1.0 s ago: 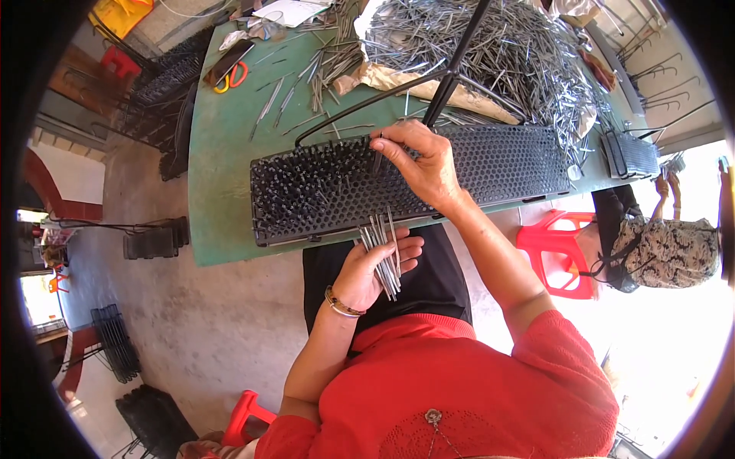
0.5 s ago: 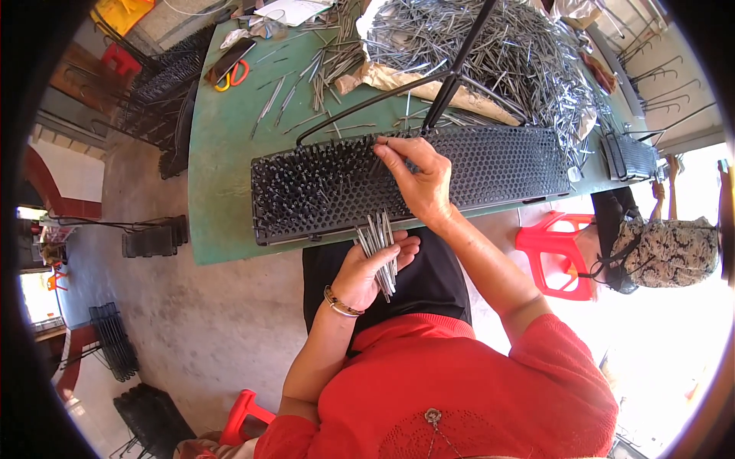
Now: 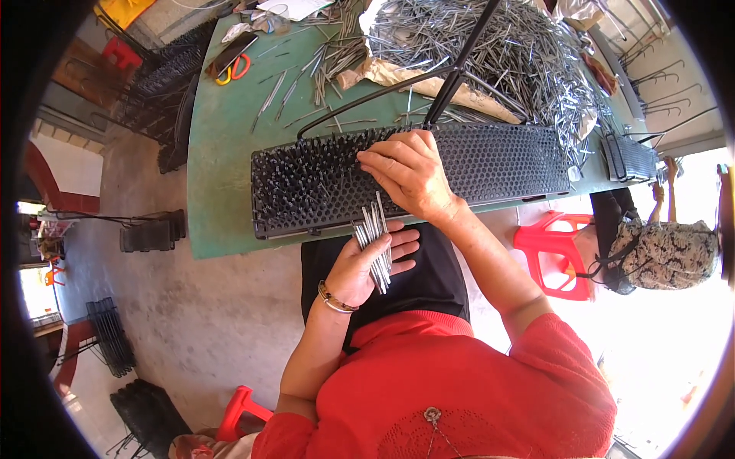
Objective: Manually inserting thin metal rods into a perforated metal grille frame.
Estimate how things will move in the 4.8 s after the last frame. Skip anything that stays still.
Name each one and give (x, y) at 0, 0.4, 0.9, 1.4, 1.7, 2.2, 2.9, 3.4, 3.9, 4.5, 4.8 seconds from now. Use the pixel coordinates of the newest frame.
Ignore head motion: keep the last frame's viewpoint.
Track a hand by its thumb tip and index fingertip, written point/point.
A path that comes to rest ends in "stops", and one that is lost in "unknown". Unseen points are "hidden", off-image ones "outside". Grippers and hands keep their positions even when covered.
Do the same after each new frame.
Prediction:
bundle of thin metal rods: (374, 242) (371, 243) (370, 250) (369, 251) (367, 252) (366, 254) (368, 253) (369, 254) (373, 256) (372, 253) (368, 252)
few thin metal rods: hidden hidden (384, 219) (369, 164) (367, 166) (367, 159) (368, 162) hidden hidden hidden hidden
right hand: (372, 169)/(367, 153) (370, 163)/(366, 149) (371, 207)/(372, 207) (373, 148)/(375, 138) (369, 156)/(370, 142) (361, 167)/(364, 154) (370, 164)/(370, 147) (369, 166)/(368, 142) (362, 171)/(363, 153) (376, 164)/(377, 149) (366, 216)/(368, 209)

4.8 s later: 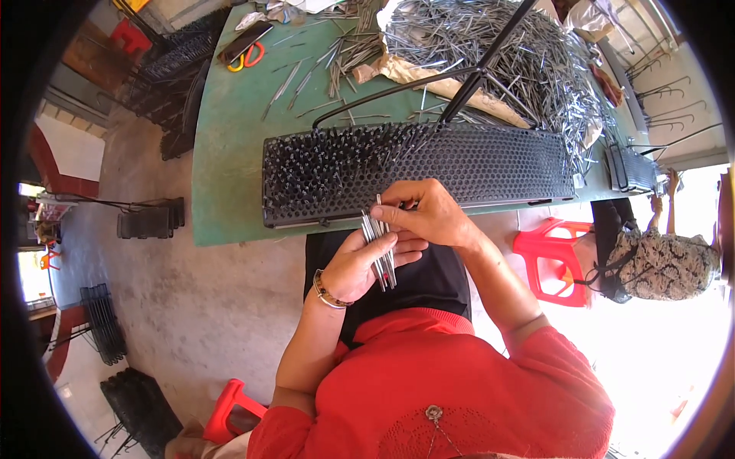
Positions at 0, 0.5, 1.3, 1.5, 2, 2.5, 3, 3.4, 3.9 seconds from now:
bundle of thin metal rods: (379, 246) (379, 250) (380, 256) (377, 256) (378, 253) (379, 250) (374, 253) (370, 257) (365, 267)
few thin metal rods: hidden hidden hidden hidden (388, 217) (391, 162) (385, 163) hidden hidden
left hand: (390, 232)/(411, 223) (388, 234)/(406, 223) (388, 242)/(407, 230) (385, 242)/(405, 229) (389, 235)/(411, 227) (380, 237)/(397, 224) (376, 250)/(390, 228) (373, 248)/(388, 231) (353, 240)/(374, 246)
right hand: (380, 208)/(381, 202) (382, 144)/(379, 134) (366, 172)/(361, 158) (373, 175)/(373, 159) (382, 207)/(379, 206) (399, 144)/(403, 132) (392, 158)/(396, 141) (387, 164)/(384, 150) (384, 167)/(380, 152)

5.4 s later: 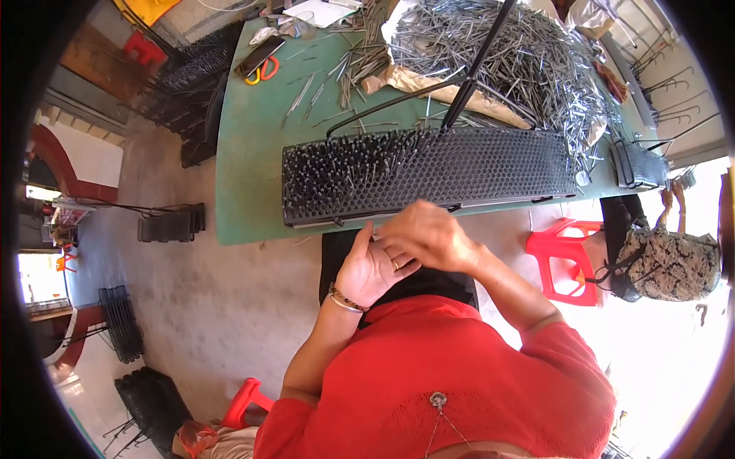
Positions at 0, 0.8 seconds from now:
bundle of thin metal rods: (381, 241) (373, 167)
left hand: (370, 228)/(403, 230) (354, 257)/(361, 237)
right hand: (398, 241)/(386, 230) (379, 162)/(379, 146)

